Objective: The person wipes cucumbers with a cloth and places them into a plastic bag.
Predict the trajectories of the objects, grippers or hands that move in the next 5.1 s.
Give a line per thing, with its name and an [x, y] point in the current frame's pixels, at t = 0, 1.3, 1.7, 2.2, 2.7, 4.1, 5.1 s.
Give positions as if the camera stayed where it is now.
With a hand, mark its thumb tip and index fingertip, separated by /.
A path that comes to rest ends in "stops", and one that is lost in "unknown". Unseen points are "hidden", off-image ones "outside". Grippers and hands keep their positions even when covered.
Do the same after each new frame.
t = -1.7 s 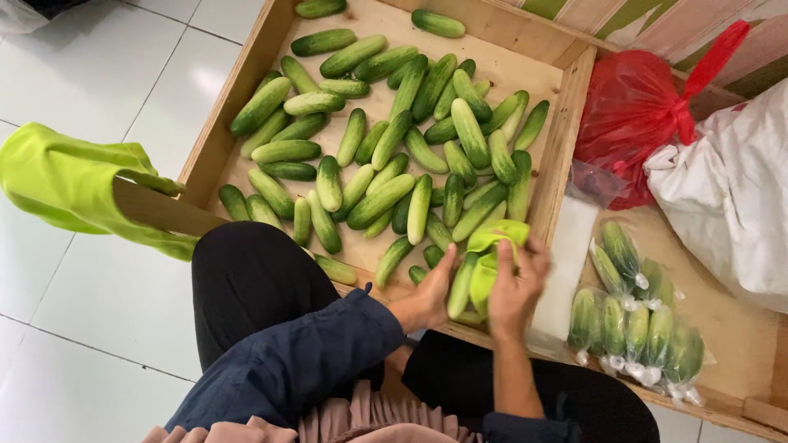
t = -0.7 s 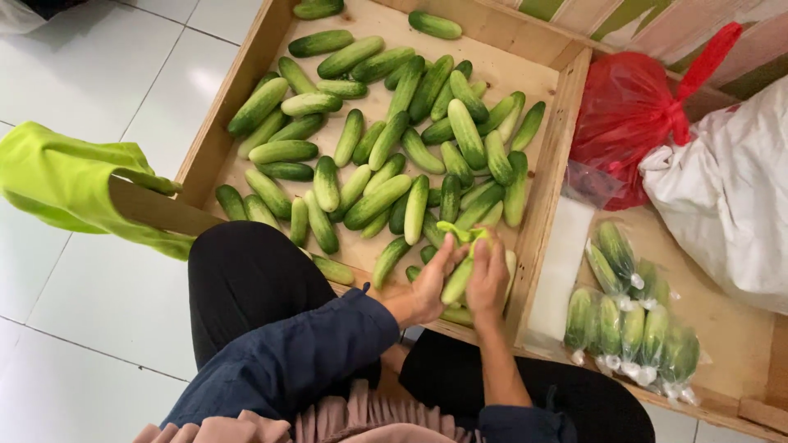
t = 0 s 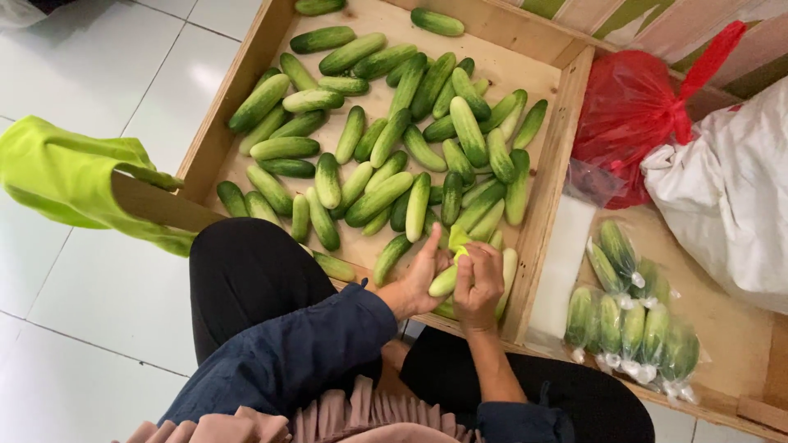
small lime-green wiping cloth: [459, 241] [445, 254] [485, 273] [452, 283] [443, 280] [453, 245] [469, 248]
pale green cucumber: [447, 279] [437, 254] [433, 242] [444, 262] [442, 256] [441, 266] [457, 266]
left hand: [437, 231]/[475, 251] [439, 237]/[436, 234] [421, 211]/[413, 210] [443, 229]/[441, 228] [442, 228]/[443, 228] [456, 228]/[456, 233] [449, 237]/[462, 238]
right hand: [464, 253]/[461, 252] [458, 251]/[454, 254] [530, 250]/[509, 253] [461, 256]/[460, 269] [443, 267]/[451, 271] [450, 255]/[460, 236] [470, 258]/[471, 248]

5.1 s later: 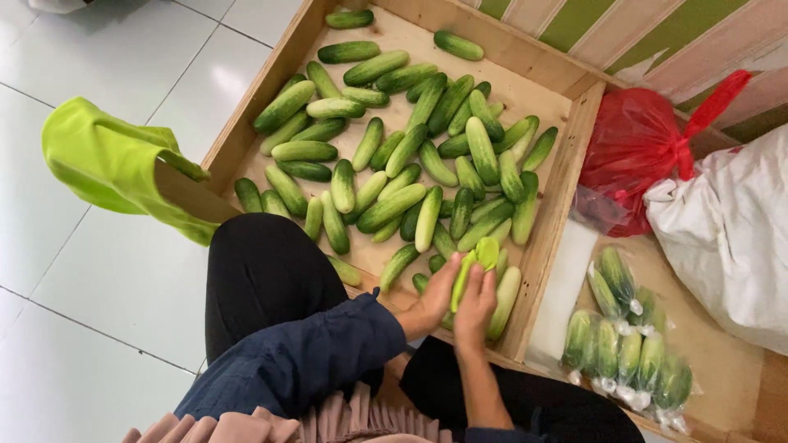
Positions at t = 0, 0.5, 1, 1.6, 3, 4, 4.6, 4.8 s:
small lime-green wiping cloth: [478, 262] [494, 271] [516, 276] [508, 292] [483, 269] [522, 285] [497, 279] [538, 284]
pale green cucumber: [464, 278] [480, 282] [487, 284] [482, 283] [464, 298] [483, 281] stops
left hand: [460, 249]/[471, 252] [478, 278]/[488, 257] [491, 305]/[489, 267] [480, 297]/[500, 270] [483, 270]/[490, 270] [477, 300]/[492, 260] [467, 302]/[485, 260] [481, 306]/[489, 257]
right hand: [478, 271]/[479, 263] [486, 265]/[493, 264] [525, 258]/[523, 255] [521, 268]/[511, 261] [491, 264]/[492, 255] [549, 269]/[539, 268] [502, 266]/[504, 268] [556, 271]/[552, 271]

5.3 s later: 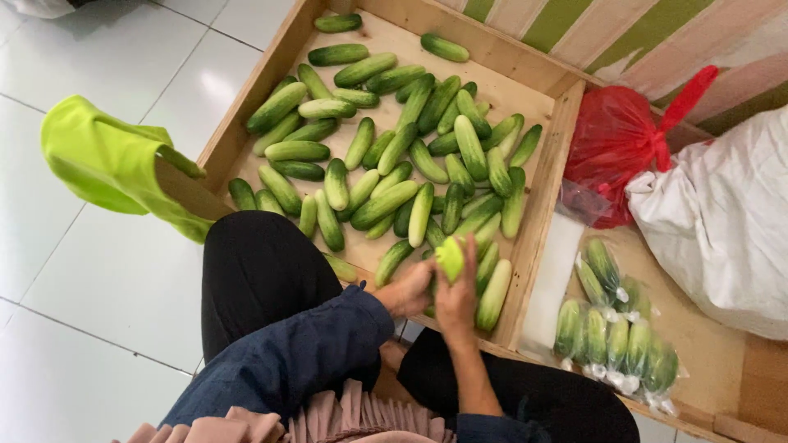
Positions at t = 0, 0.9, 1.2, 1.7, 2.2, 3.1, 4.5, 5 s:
small lime-green wiping cloth: [451, 258] [455, 255] [479, 268] [464, 246] [443, 256] [481, 244] [443, 248] [439, 260]
left hand: [451, 254]/[464, 259] [446, 241]/[461, 254] [453, 250]/[465, 256] [442, 243]/[457, 257] [433, 238]/[445, 244] [451, 259]/[460, 251] [441, 254]/[449, 251] [445, 250]/[455, 245]
right hand: [437, 262]/[466, 234] [447, 260]/[471, 236] [499, 255]/[478, 256] [462, 250]/[491, 231] [428, 263]/[470, 243] [468, 243]/[484, 232] [445, 252]/[457, 233] [439, 264]/[451, 242]

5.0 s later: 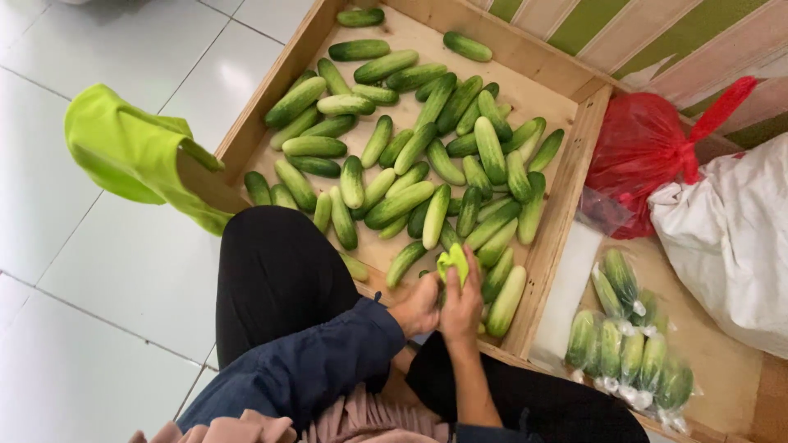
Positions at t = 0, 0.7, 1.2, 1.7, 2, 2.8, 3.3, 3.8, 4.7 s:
small lime-green wiping cloth: [452, 263] [469, 257] [495, 266] [508, 280] [484, 273] [461, 267] [524, 278] [478, 264] [484, 288]
pale green cucumber: [443, 285] [459, 284] [471, 279] [477, 286] [466, 286] [445, 256] [489, 305] [466, 288] [517, 295]
left hand: [457, 253]/[467, 248] [463, 261]/[470, 254] [479, 290]/[473, 254] [480, 300]/[487, 270] [470, 299]/[476, 272] [452, 260]/[445, 248] [476, 300]/[485, 300] [469, 286]/[472, 286] [498, 287]/[525, 281]
right hand: [452, 268]/[465, 245] [464, 260]/[482, 239] [506, 262]/[493, 266] [540, 263]/[520, 265] [490, 262]/[485, 260] [455, 273]/[467, 261] [538, 273]/[533, 273] [469, 269]/[493, 244] [543, 297]/[545, 274]

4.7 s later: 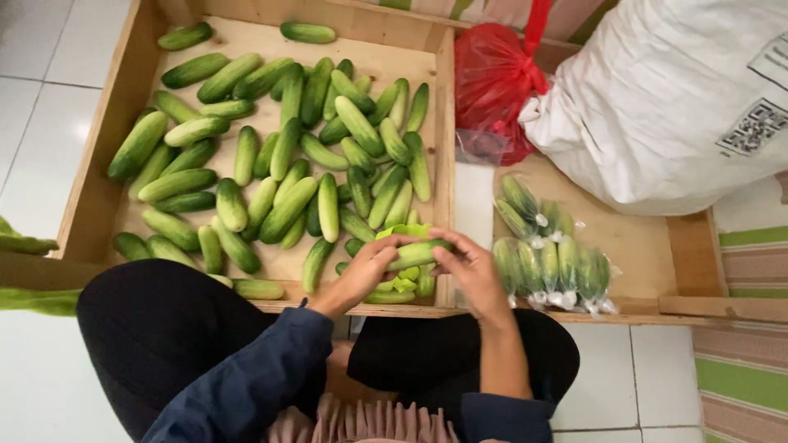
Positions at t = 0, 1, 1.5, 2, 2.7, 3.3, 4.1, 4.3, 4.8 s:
pale green cucumber: [416, 255] [526, 263] [538, 250] [424, 286] [405, 280] [402, 278] [408, 275] [393, 286] [386, 283]
clear plastic bag: hidden [467, 232] [469, 235] [388, 225] [356, 210] stops
left hand: [398, 254]/[423, 239] [464, 269]/[464, 275] [441, 246]/[437, 241] [361, 238]/[360, 243] [351, 205]/[364, 206] [342, 193]/[355, 205] [344, 195]/[343, 211] [351, 205]/[356, 220] [364, 213]/[365, 228]
right hand: [435, 248]/[433, 226] [536, 259]/[544, 250] [566, 249]/[562, 238] [396, 250]/[390, 226] [384, 243]/[377, 239] [387, 238]/[393, 250] [403, 229]/[389, 228] [379, 247]/[372, 235] [381, 238]/[393, 257]

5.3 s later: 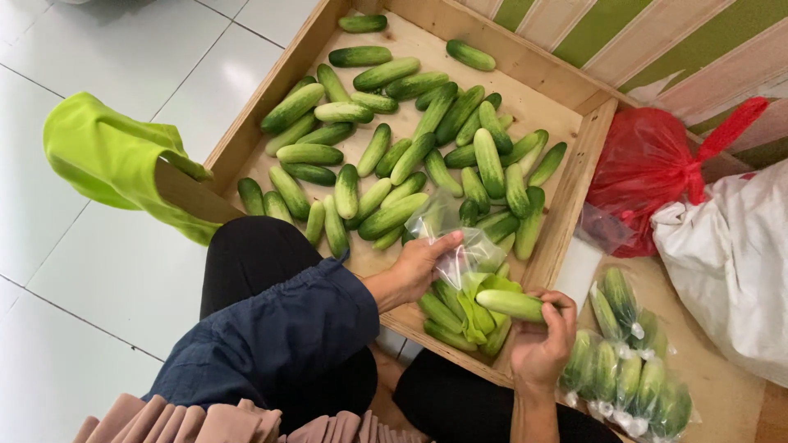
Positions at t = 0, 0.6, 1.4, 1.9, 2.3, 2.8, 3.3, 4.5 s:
pale green cucumber: [511, 304] [494, 293] [470, 281] [474, 290] [474, 283] [493, 294] [476, 336] [446, 345]
clear plastic bag: [452, 240] [458, 249] [454, 255] [462, 258] [465, 260] [483, 281] [490, 329] [485, 329]
left hand: [460, 234]/[455, 246] [472, 259]/[469, 268] [488, 298]/[485, 301] [466, 261]/[472, 270] [482, 296]/[485, 311] [484, 329]/[462, 317] [480, 345]/[465, 343] [489, 336]/[494, 333]
right hand: [546, 308]/[546, 301] [500, 312]/[514, 299] [482, 311]/[492, 287] [466, 312]/[490, 302] [479, 308]/[491, 300] [500, 304]/[517, 295] [529, 301]/[526, 295] [555, 293]/[538, 279]

